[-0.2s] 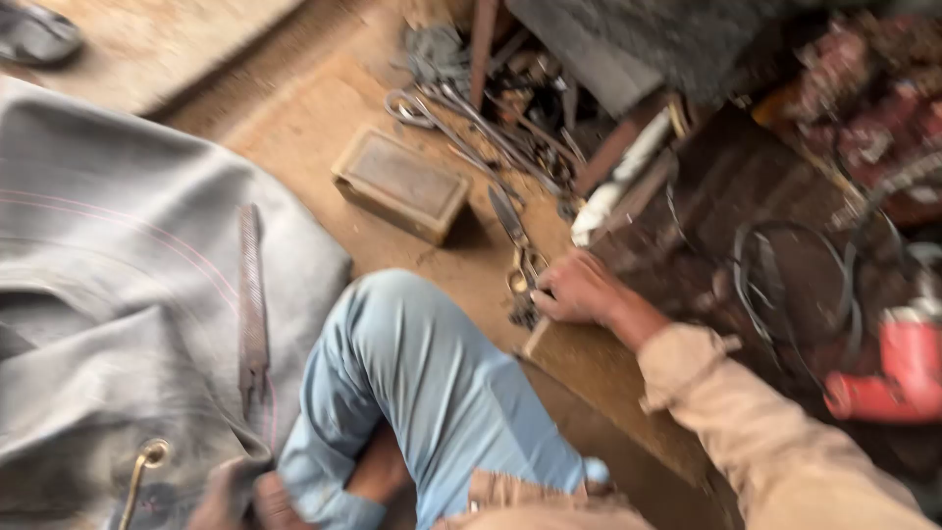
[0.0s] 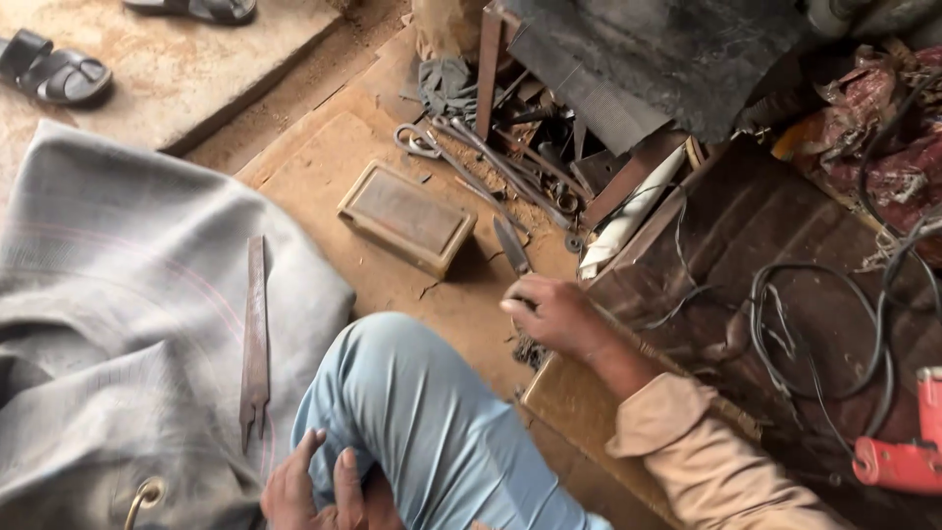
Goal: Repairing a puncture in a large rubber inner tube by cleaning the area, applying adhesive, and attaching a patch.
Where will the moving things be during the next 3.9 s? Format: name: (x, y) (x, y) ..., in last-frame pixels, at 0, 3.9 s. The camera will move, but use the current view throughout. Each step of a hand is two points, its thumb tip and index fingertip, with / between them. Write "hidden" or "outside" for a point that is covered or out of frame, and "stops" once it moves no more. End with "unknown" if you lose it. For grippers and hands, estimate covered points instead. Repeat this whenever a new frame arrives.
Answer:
brass-handled scissors: (518, 262) (605, 280)
left hand: (346, 450)/(312, 434) outside
right hand: (506, 307)/(511, 303) (580, 304)/(547, 308)

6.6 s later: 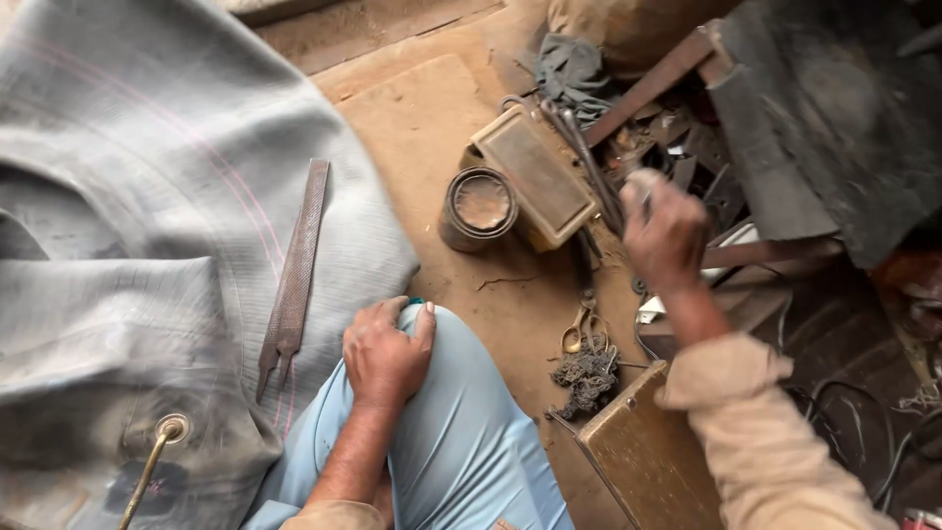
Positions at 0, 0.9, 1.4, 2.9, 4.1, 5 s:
cylindrical adhesive tin can: (477, 211) (477, 211) (488, 251) (465, 251) stops
round tin lid: (481, 202) (481, 202) (492, 246) (487, 239) (346, 233) (342, 206)
brass-handled scissors: (586, 299) (593, 304) (649, 221) (558, 296) (544, 295) (560, 317)
dark-handled glue brush: (639, 199) (557, 207) (557, 207) (557, 207) (557, 207) (549, 188)
left hand: (430, 310)/(405, 303) (521, 250)/(458, 166) (516, 277)/(470, 200) (507, 265)/(459, 209) (315, 242)/(328, 263) outside
right hand: (631, 186)/(632, 178) (582, 284)/(607, 260) (643, 221)/(628, 218) (531, 258)/(539, 278) (545, 292)/(555, 285) (573, 189)/(576, 192)

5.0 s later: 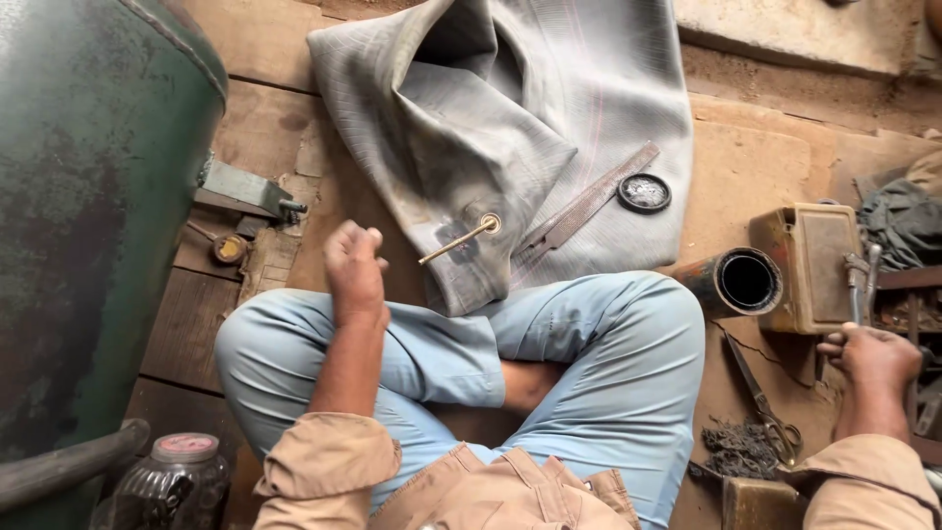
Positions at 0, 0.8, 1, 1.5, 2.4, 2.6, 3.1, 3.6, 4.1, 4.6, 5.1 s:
dark-handled glue brush: (855, 294) (669, 196) (710, 206) (873, 255) (871, 286) (830, 280) (796, 267) (867, 291) (850, 294) (799, 294) (809, 290)
large grey rubber inner tube: (508, 132) (504, 131) (501, 133) (505, 132) (488, 127) (499, 118) (514, 121) (513, 119) (506, 116) stops
left hand: (374, 233)/(363, 255) (429, 247)/(424, 242) (429, 248)/(418, 248) (436, 245)/(425, 244) (443, 253)/(442, 232) (451, 251)/(450, 224) (452, 248)/(451, 226) (449, 240)/(444, 229) (451, 239)/(448, 224) (456, 235)/(447, 229) (460, 228)/(452, 223)
right hand: (844, 321)/(842, 327) (722, 248)/(711, 242) (751, 259)/(737, 256) outside/(928, 310) (904, 303)/(908, 297) (845, 287)/(853, 282) (766, 274)/(775, 272) (885, 309)/(887, 304) (865, 309)/(872, 300) (796, 314)/(806, 304) (817, 305)/(823, 295)

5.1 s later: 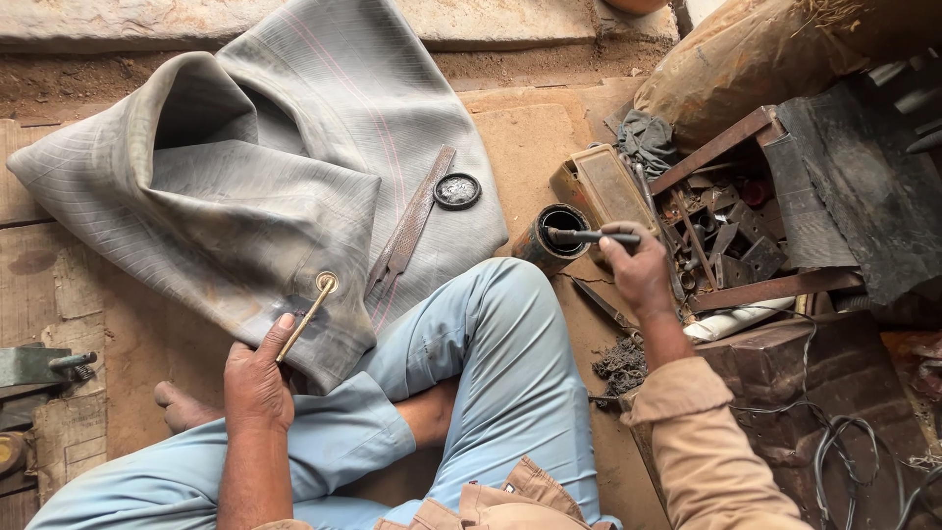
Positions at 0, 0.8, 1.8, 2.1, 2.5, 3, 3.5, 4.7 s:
dark-handled glue brush: (592, 237) (615, 226) (608, 201) (547, 156) (322, 260) (272, 290) (265, 304) (269, 288)
large grey rubber inner tube: (283, 180) (287, 183) (281, 186) (254, 198) (246, 194) (206, 201) (198, 211) (204, 216)
left hand: (285, 317)/(275, 314) (285, 318)/(279, 311) (289, 317)/(281, 317) (280, 326)/(273, 321) (278, 334)/(271, 318) (281, 335)/(260, 310) (291, 338)/(256, 311) (276, 334)/(264, 309)
right hand: (605, 240)/(605, 230) (639, 220)/(637, 218) (650, 200)/(641, 205) (594, 152)/(581, 161) (347, 230)/(346, 231) (271, 280)/(276, 269) (261, 296)/(268, 289) (276, 289)/(260, 280)

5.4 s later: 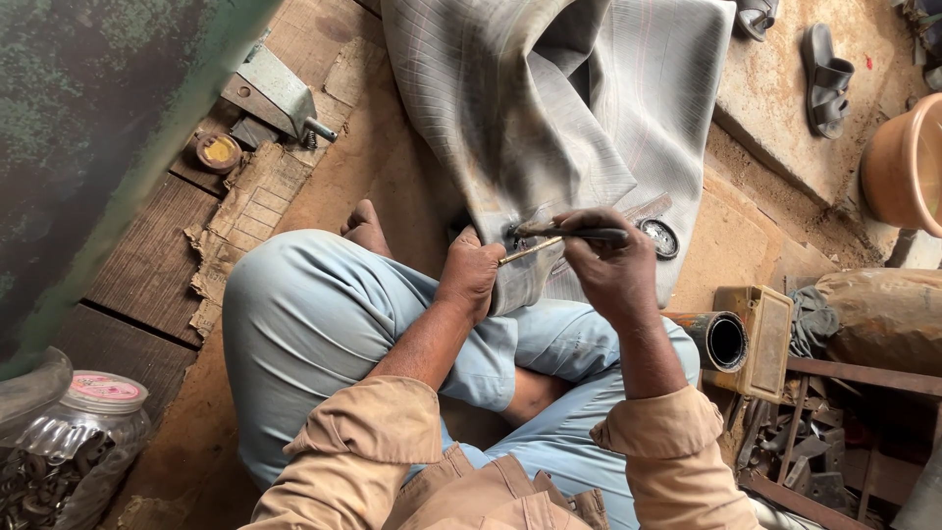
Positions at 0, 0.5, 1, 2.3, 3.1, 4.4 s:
dark-handled glue brush: (568, 231) (574, 226) (565, 234) (570, 220) (562, 228) (580, 275)
right hand: (572, 237)/(567, 225) (575, 234)/(569, 222) (564, 236)/(556, 225) (575, 222)/(563, 212) (558, 229)/(553, 220) (606, 281)/(598, 275)

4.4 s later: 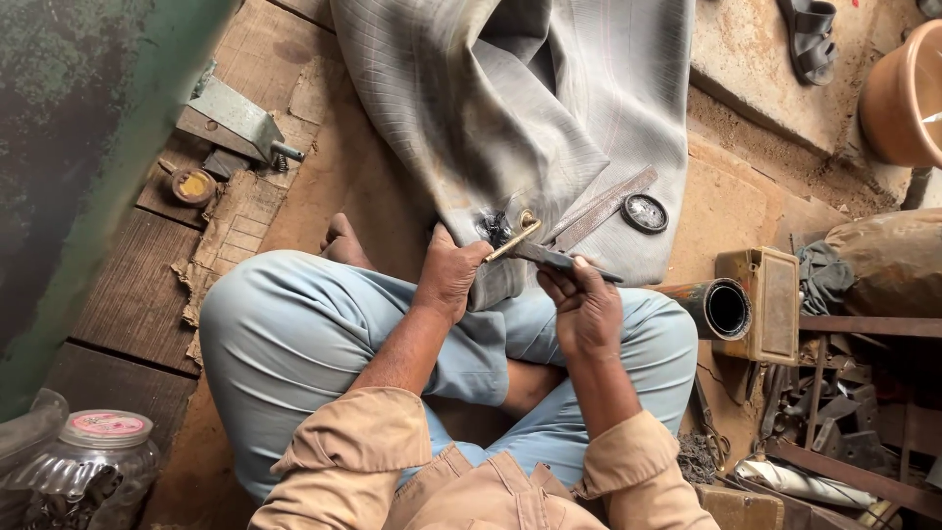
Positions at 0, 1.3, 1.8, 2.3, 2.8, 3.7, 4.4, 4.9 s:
dark-handled glue brush: (556, 259) (575, 264) (552, 286) (561, 290) (556, 283) (548, 275) stops
right hand: (583, 263)/(575, 257) (589, 265)/(588, 257) (563, 306)/(564, 292) (554, 301)/(547, 293) (552, 292)/(545, 282) (552, 297)/(543, 286) (546, 291)/(539, 278) (543, 289)/(540, 274)

